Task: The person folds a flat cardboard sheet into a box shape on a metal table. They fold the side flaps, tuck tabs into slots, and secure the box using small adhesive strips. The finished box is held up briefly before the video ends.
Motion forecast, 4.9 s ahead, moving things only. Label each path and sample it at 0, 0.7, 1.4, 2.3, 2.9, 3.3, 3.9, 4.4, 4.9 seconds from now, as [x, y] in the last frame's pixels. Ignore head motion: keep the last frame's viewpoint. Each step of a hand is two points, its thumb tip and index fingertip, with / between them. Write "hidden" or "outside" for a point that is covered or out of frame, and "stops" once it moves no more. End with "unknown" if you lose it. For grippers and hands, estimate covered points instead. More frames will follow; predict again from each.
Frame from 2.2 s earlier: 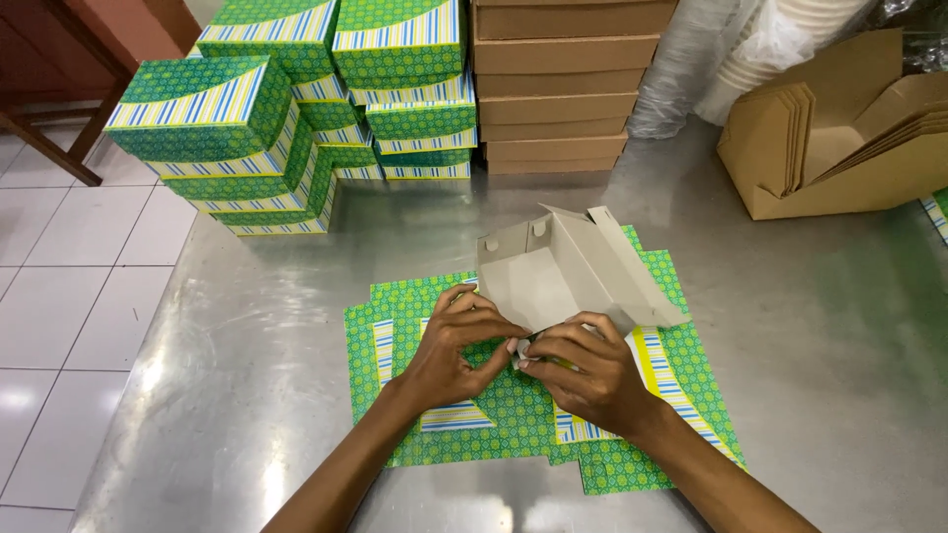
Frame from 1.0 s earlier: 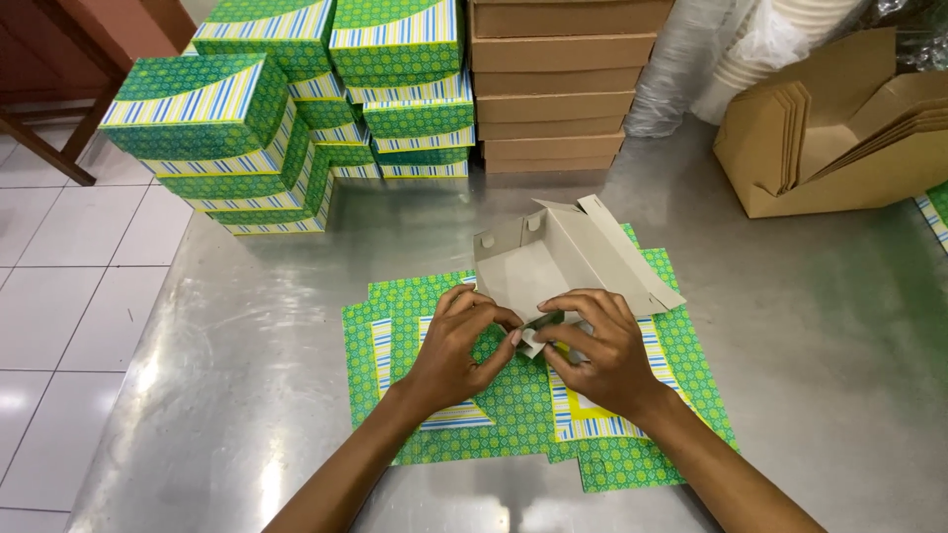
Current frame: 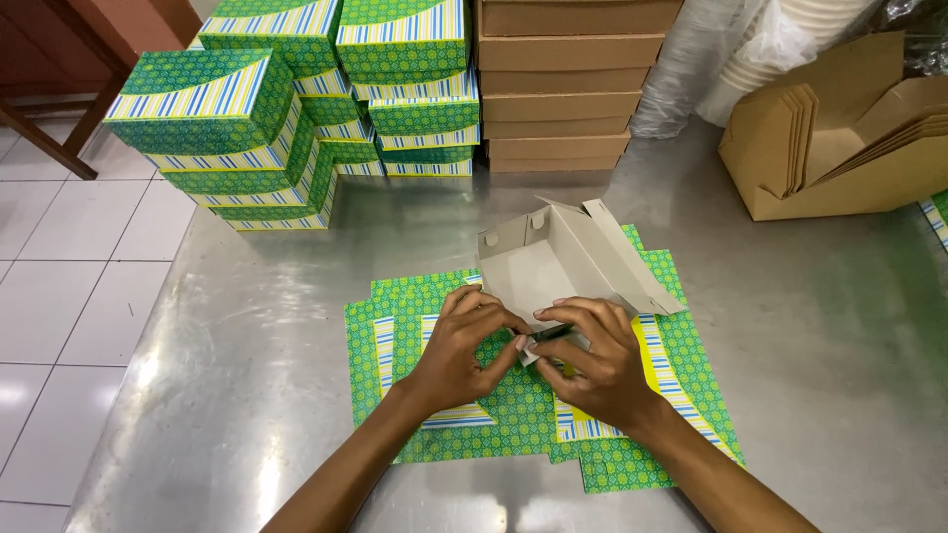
left hand: [522, 339]/[528, 333] [532, 357]/[528, 336] [508, 314]/[513, 309] [523, 334]/[529, 326] [523, 333]/[529, 329] [524, 334]/[530, 326] [525, 337]/[533, 328] [525, 335]/[537, 330] [534, 349]/[538, 328]

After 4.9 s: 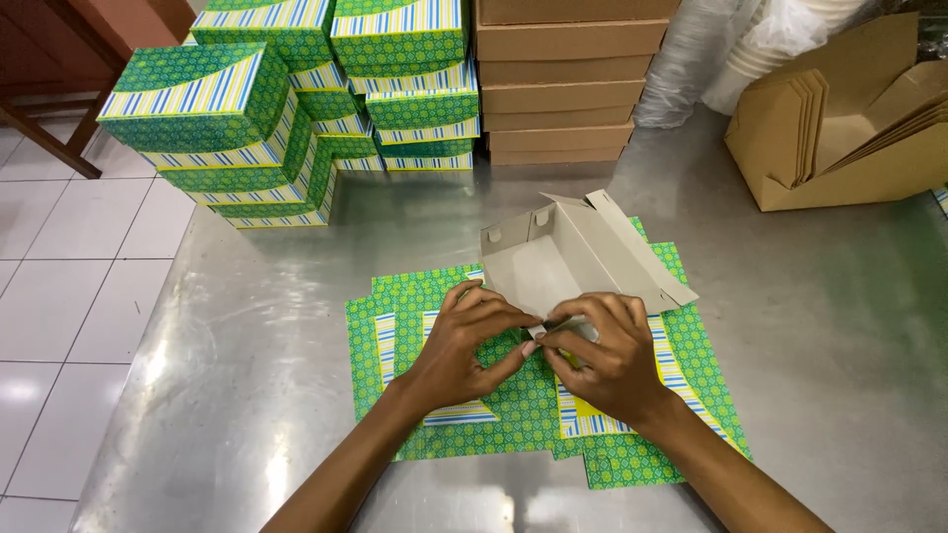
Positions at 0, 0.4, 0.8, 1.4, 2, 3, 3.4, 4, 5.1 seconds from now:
green patterned folding box with grey interior: [567, 271] [568, 270] [568, 271] [569, 274] [550, 273] [544, 270] [541, 265] [546, 274] [534, 280]
left hand: [536, 344]/[540, 323] [528, 342]/[534, 327] [525, 340]/[531, 332] [521, 336]/[520, 330] [508, 333]/[518, 323] [510, 340]/[515, 334] [496, 325]/[500, 319] [528, 339]/[529, 341] [537, 342]/[540, 346]
right hand: [546, 334]/[546, 344] [543, 336]/[543, 324] [541, 337]/[538, 332] [541, 336]/[534, 329] [559, 336]/[554, 331] [567, 311]/[567, 307] [598, 281]/[595, 292] [561, 322]/[559, 317] [563, 322]/[561, 318]

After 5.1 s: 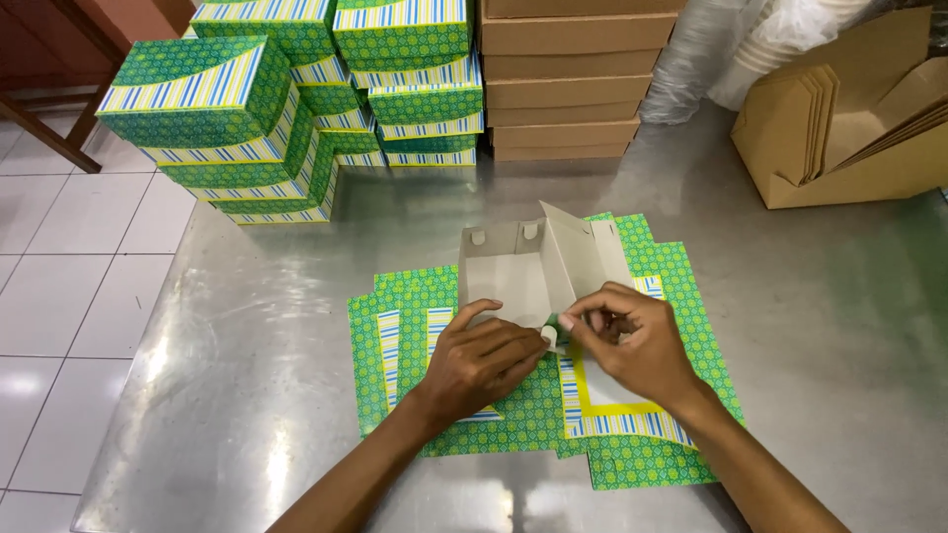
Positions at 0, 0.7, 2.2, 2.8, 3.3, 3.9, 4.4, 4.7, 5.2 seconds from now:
green patterned folding box with grey interior: [539, 281] [541, 281] [556, 285] [554, 290] [536, 285] [531, 282] [516, 250] [514, 285] [520, 299]
left hand: [542, 343]/[545, 348] [539, 338]/[546, 342] [550, 350]/[551, 363] [553, 360]/[551, 370] [537, 341]/[530, 340] [524, 328]/[525, 323] [513, 323]/[501, 313] [558, 384]/[556, 371] [536, 353]/[529, 323]
right hand: [569, 324]/[567, 320] [571, 324]/[561, 328] [567, 344]/[555, 335] [562, 341]/[554, 339] [553, 336]/[544, 328] [551, 349]/[573, 406] [591, 275]/[575, 288] [582, 286]/[581, 286] [580, 308]/[583, 252]

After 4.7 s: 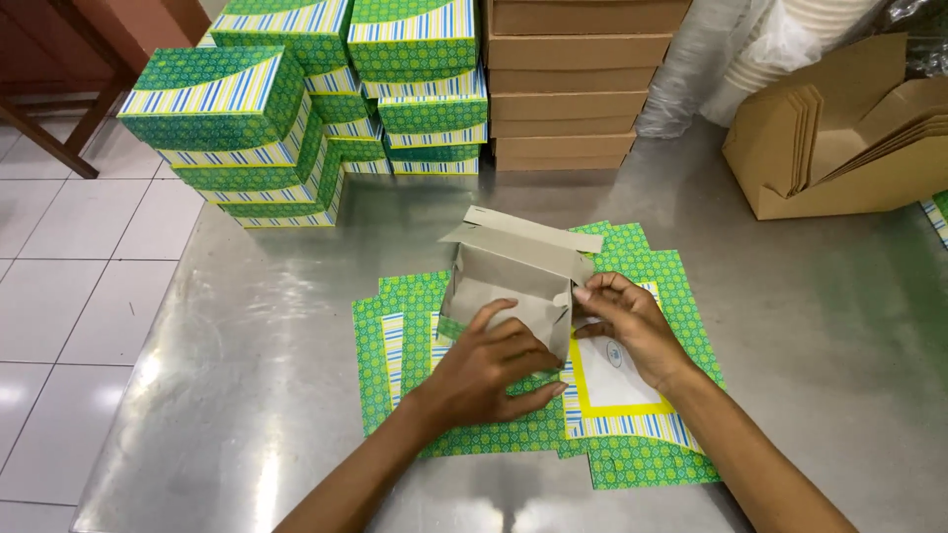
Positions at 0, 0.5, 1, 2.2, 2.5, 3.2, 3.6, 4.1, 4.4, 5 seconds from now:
green patterned folding box with grey interior: [517, 287] [522, 302] [532, 323] [538, 337] [512, 343] [522, 317] [527, 316] [516, 324] [510, 324] [514, 315]
left hand: [561, 382]/[558, 370] [540, 352]/[533, 322] [490, 295]/[450, 245] [550, 393]/[538, 379] [529, 392]/[497, 404] [559, 369]/[540, 377] [550, 358]/[547, 360] [532, 349]/[529, 365] [540, 359]/[531, 375] [552, 354]/[543, 355]
right hand: [583, 289]/[581, 290] [581, 310]/[583, 257] [599, 285]/[615, 246] [594, 351]/[611, 346] [563, 371]/[557, 364] [603, 327]/[581, 315] [612, 327]/[593, 301] [594, 348]/[591, 320] [582, 365]/[576, 356] [583, 353]/[580, 342]

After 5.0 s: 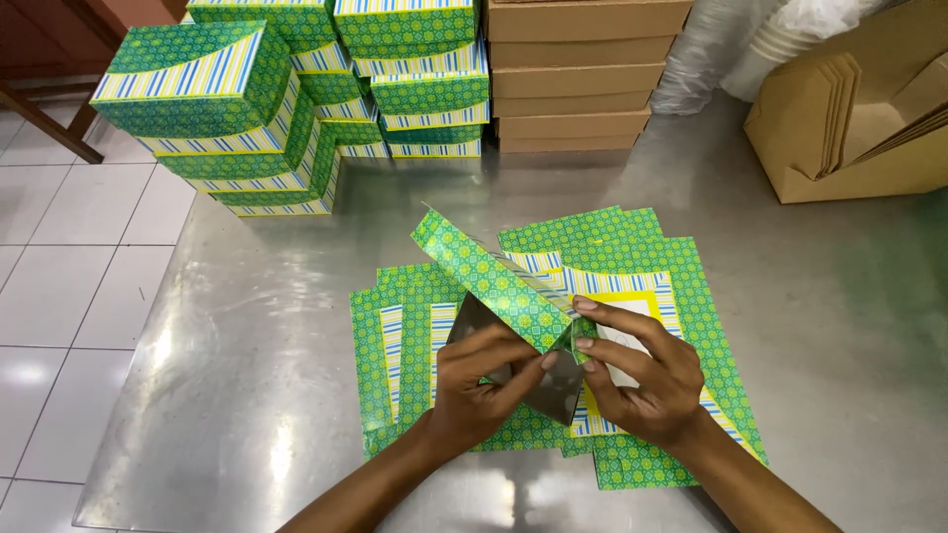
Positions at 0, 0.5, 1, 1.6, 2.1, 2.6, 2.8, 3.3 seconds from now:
green patterned folding box with grey interior: [512, 314] [512, 309] [514, 316] [509, 300] stops
left hand: [553, 356]/[544, 357] [550, 358]/[536, 358] [545, 359]/[541, 361] [538, 340]/[533, 347] stops
right hand: [587, 355]/[583, 344] [583, 354]/[575, 347] [583, 360]/[587, 356] [568, 345]/[566, 348] stops

